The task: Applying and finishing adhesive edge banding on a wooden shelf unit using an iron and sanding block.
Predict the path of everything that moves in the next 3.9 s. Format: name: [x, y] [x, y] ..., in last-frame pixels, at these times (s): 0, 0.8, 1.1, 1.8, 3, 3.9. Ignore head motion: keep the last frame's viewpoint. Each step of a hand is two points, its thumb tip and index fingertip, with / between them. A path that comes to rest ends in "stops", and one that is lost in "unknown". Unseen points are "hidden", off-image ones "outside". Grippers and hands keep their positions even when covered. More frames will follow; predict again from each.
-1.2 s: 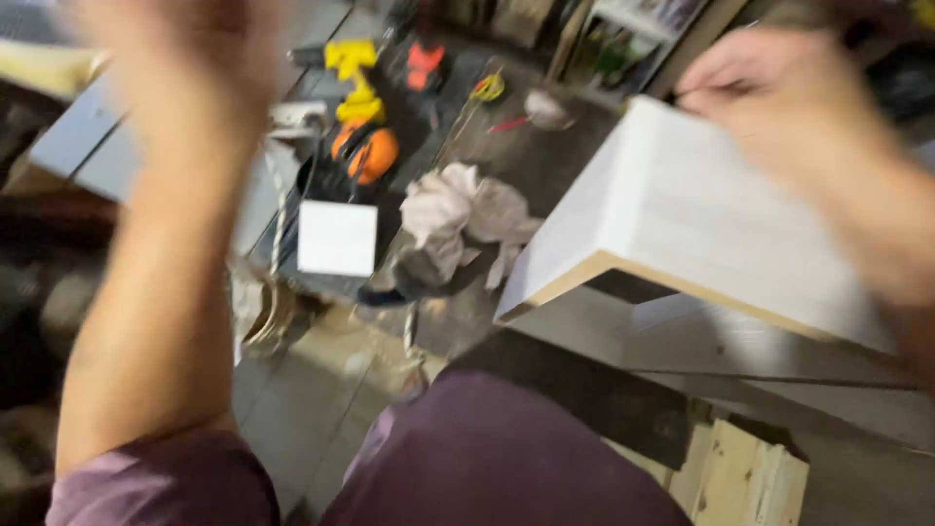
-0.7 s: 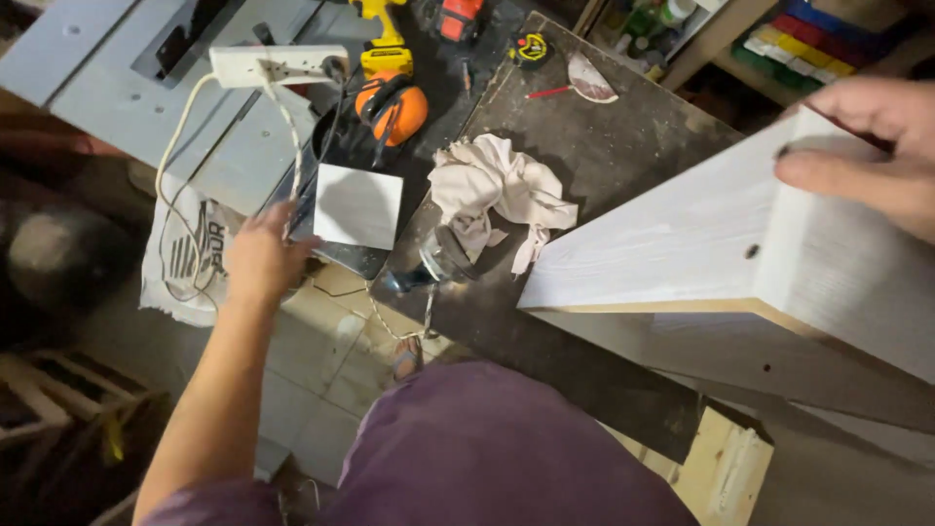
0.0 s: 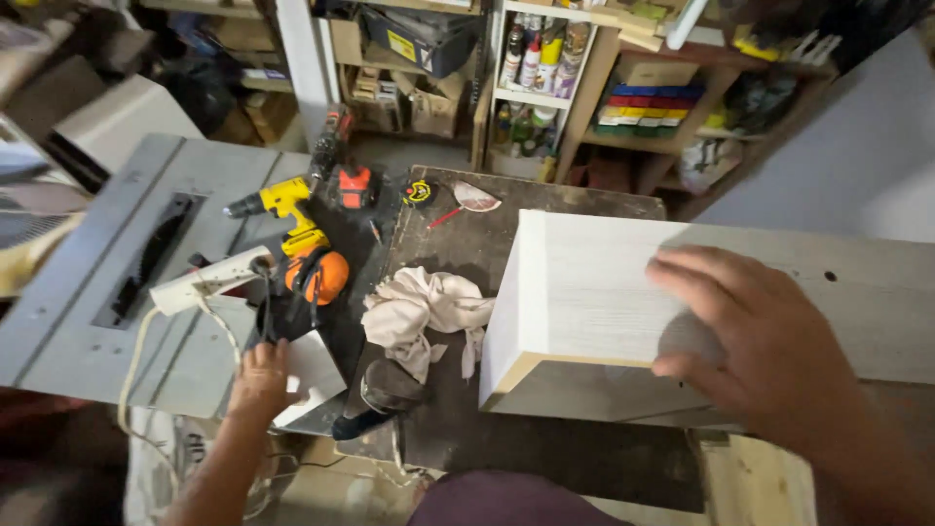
small white square wooden block: [304, 377] [464, 302] [563, 375] [578, 381] [525, 271] [155, 409]
left hand: [308, 397]/[282, 337] [429, 340]/[475, 276] [508, 427]/[579, 359] [552, 429]/[589, 376] [481, 299]/[563, 268] [172, 452]/[118, 416]
right hand: [653, 365]/[651, 266] [631, 345]/[671, 272] [656, 337]/[678, 279] [667, 343]/[682, 283] [680, 341]/[687, 285] [555, 404]/[557, 279]

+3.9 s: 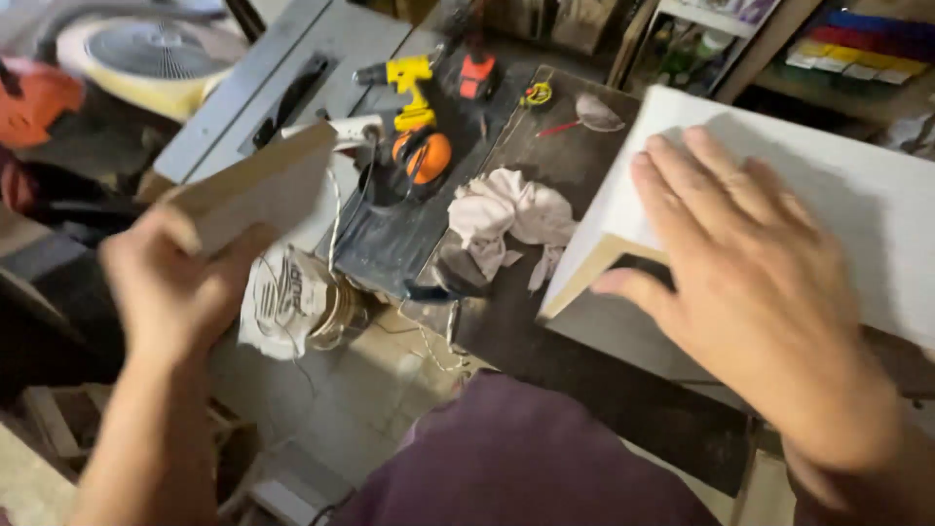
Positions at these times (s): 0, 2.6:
left hand: [263, 234]/[230, 190] [584, 400]/[584, 411]
right hand: [593, 293]/[641, 163] outside

